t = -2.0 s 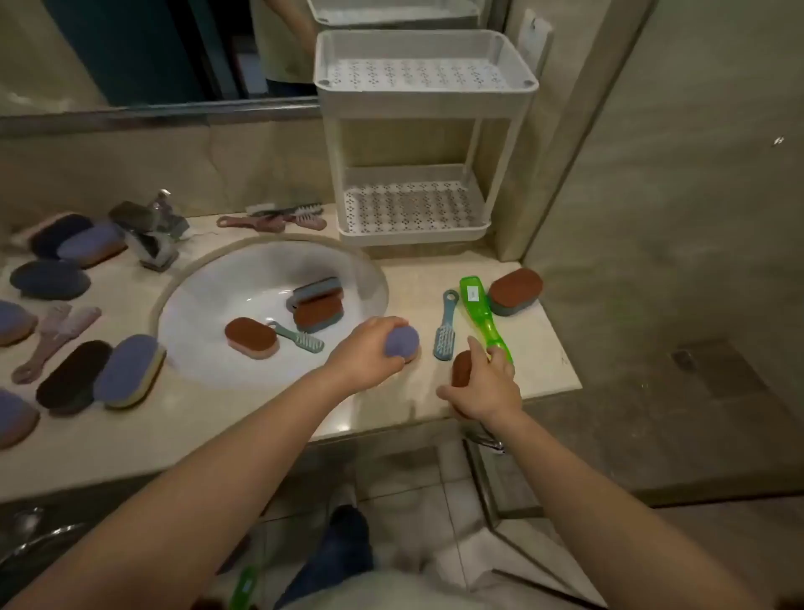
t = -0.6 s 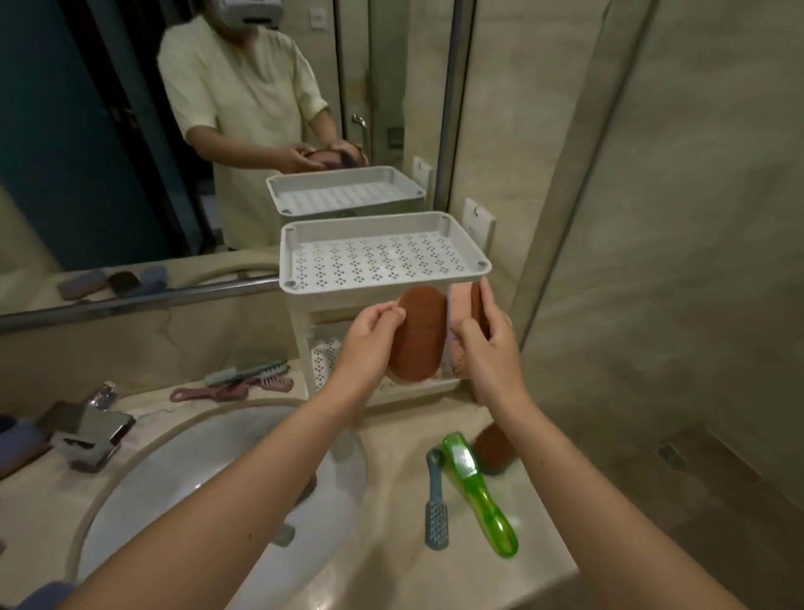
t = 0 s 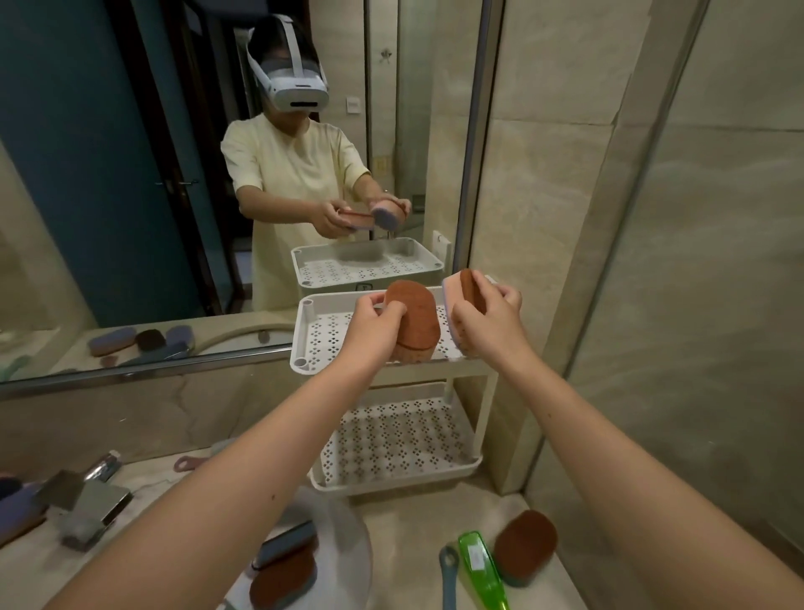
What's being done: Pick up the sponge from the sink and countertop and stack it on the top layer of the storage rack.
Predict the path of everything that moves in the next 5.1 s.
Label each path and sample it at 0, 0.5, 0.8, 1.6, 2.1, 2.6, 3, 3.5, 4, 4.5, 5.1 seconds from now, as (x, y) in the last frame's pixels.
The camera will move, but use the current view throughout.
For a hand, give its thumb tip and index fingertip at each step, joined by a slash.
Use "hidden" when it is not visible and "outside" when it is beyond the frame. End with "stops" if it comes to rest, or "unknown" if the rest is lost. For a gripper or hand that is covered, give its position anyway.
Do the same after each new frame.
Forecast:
brown-topped pink oval sponge: (462, 302) (447, 295) (442, 296) (440, 302) (447, 307) stops
brown-topped blue oval sponge: (525, 547) (525, 547) (525, 547) (525, 547) (525, 547) (525, 547) (525, 547) (502, 533) (405, 541) (286, 567) (223, 579)
brown-topped blue oval sponge: (284, 545) (284, 545) (284, 545) (284, 545) (284, 545) (284, 545) (284, 545) (284, 545) (284, 545) (284, 545) (268, 550)
left hand: (396, 298)/(391, 290) (398, 297)/(385, 295) (398, 293)/(383, 286) (422, 329)/(411, 299) (426, 315)/(421, 287) (469, 432)/(484, 415) (480, 544)/(485, 525) (473, 543)/(471, 530) (388, 534)/(387, 525) (273, 548)/(278, 556) (213, 558)/(202, 571)
right hand: (456, 292)/(465, 273) (431, 294)/(450, 280) (429, 303)/(439, 281) (440, 319)/(442, 306) (458, 308)/(446, 293) (508, 456)/(494, 440) (509, 573)/(492, 512) (501, 557)/(495, 496) (394, 552)/(404, 510) (289, 559)/(289, 527) (277, 551)/(267, 518)

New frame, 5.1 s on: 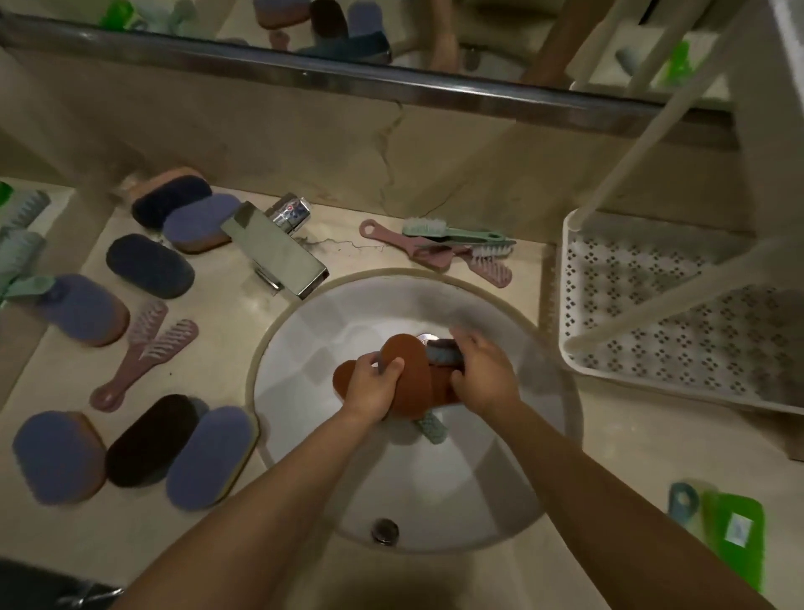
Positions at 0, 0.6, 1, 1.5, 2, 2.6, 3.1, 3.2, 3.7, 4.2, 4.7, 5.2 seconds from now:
brown-topped blue oval sponge: (406, 375) (394, 374) (400, 362) (478, 466) (682, 540) outside outside outside outside outside outside outside
brown-topped blue oval sponge: (443, 353) (443, 339) (455, 348) (539, 426) (784, 491) outside outside outside outside outside outside outside
left hand: (399, 354)/(383, 353) (387, 354)/(377, 351) (383, 338)/(374, 332) (444, 426)/(422, 408) (661, 529)/(594, 401) outside outside outside outside outside outside (760, 341)/outside
right hand: (461, 370)/(453, 327) (457, 352)/(452, 325) (483, 333)/(476, 326) (582, 436)/(557, 389) outside unknown

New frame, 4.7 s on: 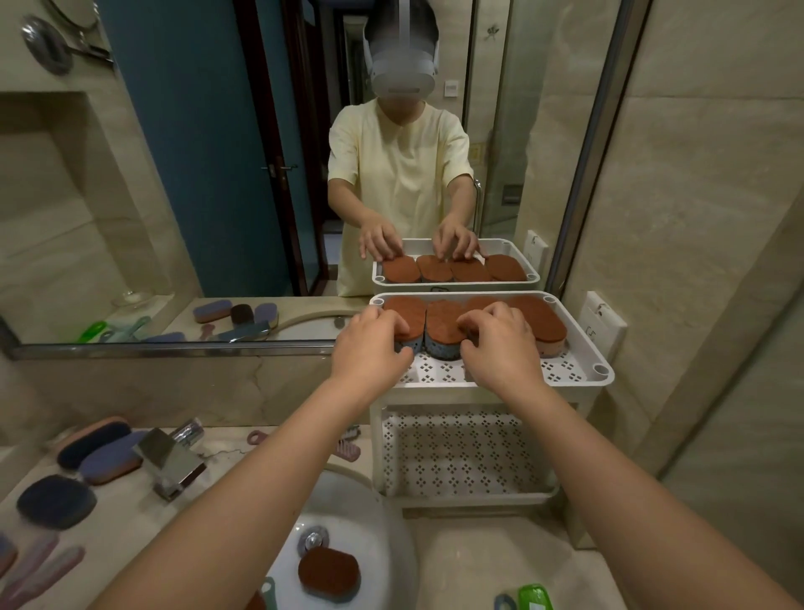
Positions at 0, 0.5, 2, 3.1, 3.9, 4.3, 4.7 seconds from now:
brown-topped pink oval sponge: (256, 602) hidden outside (274, 580) (336, 478) (399, 393) (462, 329)
brown-topped blue oval sponge: (329, 574) (329, 574) (326, 569) (307, 596) (381, 495) (473, 416) (534, 334)
left hand: (408, 343)/(408, 326) (330, 417)/(343, 395) outside/(263, 571) (268, 569)/(251, 586) (311, 481)/(322, 489) (410, 385)/(396, 380) (482, 345)/(456, 312)
right hand: (467, 336)/(457, 315) (383, 422)/(365, 411) (311, 592)/(312, 539) (305, 568)/(289, 581) (376, 455)/(371, 483) (468, 386)/(458, 404) (532, 353)/(520, 306)

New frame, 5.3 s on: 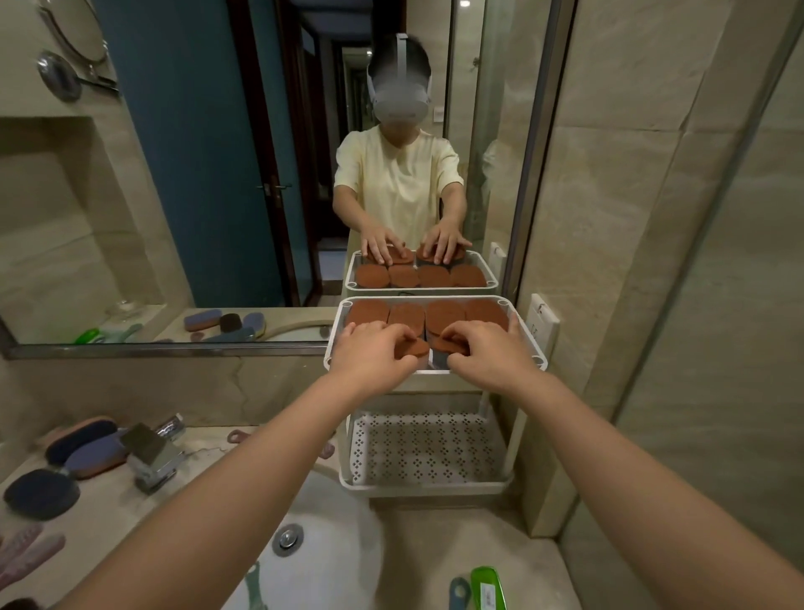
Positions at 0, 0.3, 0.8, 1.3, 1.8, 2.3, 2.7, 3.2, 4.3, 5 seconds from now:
brown-topped pink oval sponge: (400, 346) (397, 352) (379, 356) stops
dark brown and blue oval sponge: outside outside outside outside outside outside outside (21, 583) (170, 450) (286, 337)
purple, yellow and brown oval sponge: outside outside outside outside outside outside outside (39, 596) (221, 454) (329, 337)
left hand: (414, 353)/(417, 333) (412, 349)/(413, 339) (365, 386)/(373, 357) (214, 499)/(230, 470) outside/(10, 603) outside outside outside (129, 450)/(145, 449) (289, 344)/(256, 285)
right hand: (450, 353)/(438, 336) (456, 352)/(441, 343) (415, 396)/(401, 391) (273, 484)/(254, 478) (78, 587)/(58, 577) outside/(33, 605) outside (17, 605)/(48, 601) (224, 440)/(240, 413) (303, 356)/(343, 303)

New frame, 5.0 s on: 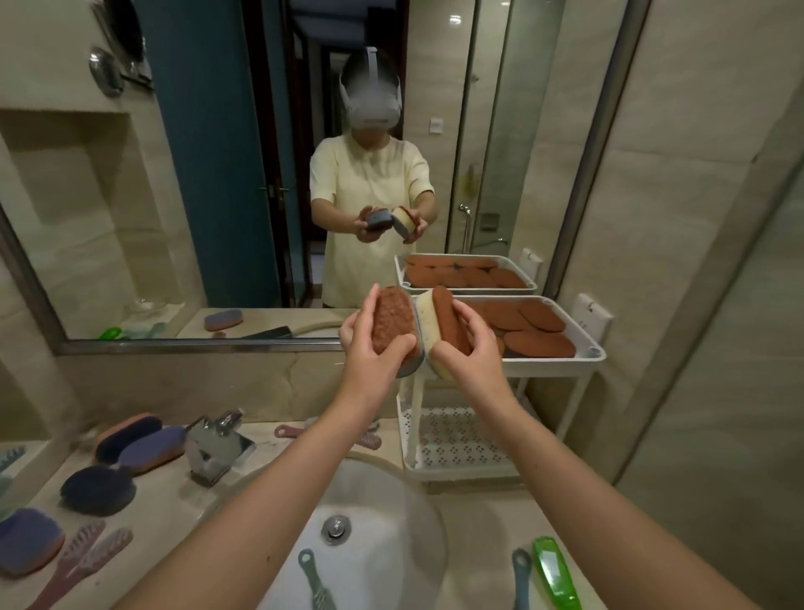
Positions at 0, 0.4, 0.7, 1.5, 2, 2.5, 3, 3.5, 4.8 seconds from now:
dark brown and blue oval sponge: (396, 328) (478, 308) (498, 287) (505, 303) stops
purple, yellow and brown oval sponge: (441, 327) (526, 302) (546, 280) (540, 297) (543, 301) stops
purple, pink and brown oval sponge: (153, 450) (153, 450) (153, 450) (153, 450) (153, 450) (153, 450) (153, 450) (153, 450) (137, 449)
left hand: (409, 333)/(376, 281) (505, 337)/(472, 276) (523, 307)/(499, 267) (519, 318)/(500, 285) (520, 322)/(497, 293) (509, 318)/(485, 286) (360, 352)/(355, 327) (201, 432)/(189, 408) (106, 445)/(110, 421)
right hand: (430, 343)/(450, 298) (522, 323)/(526, 277) (537, 297)/(546, 261) (532, 307)/(536, 285) (530, 312)/(542, 291) (525, 311)/(519, 289) (392, 343)/(377, 320) (238, 413)/(221, 388) (140, 455)/(154, 427)

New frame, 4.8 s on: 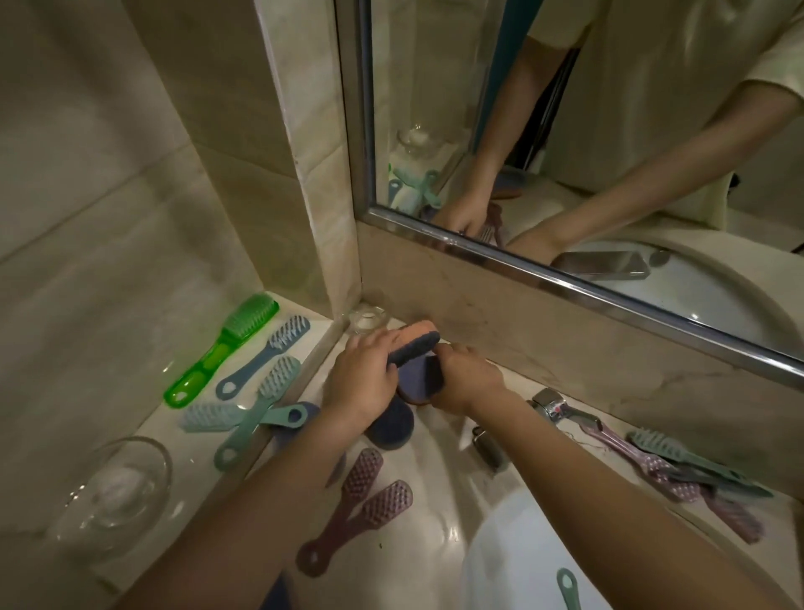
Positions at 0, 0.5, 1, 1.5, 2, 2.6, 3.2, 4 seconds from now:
navy, orange and brown oval sponge: (412, 342) (413, 333) (537, 395) outside hidden hidden hidden hidden
purple, pink and brown oval sponge: (421, 377) (434, 369) (627, 419) outside hidden hidden hidden outside
left hand: (391, 361)/(395, 325) (409, 354)/(391, 330) (525, 386)/(505, 369) outside unknown
right hand: (427, 393)/(437, 349) (430, 390)/(455, 341) (667, 396)/(616, 420) outside unknown

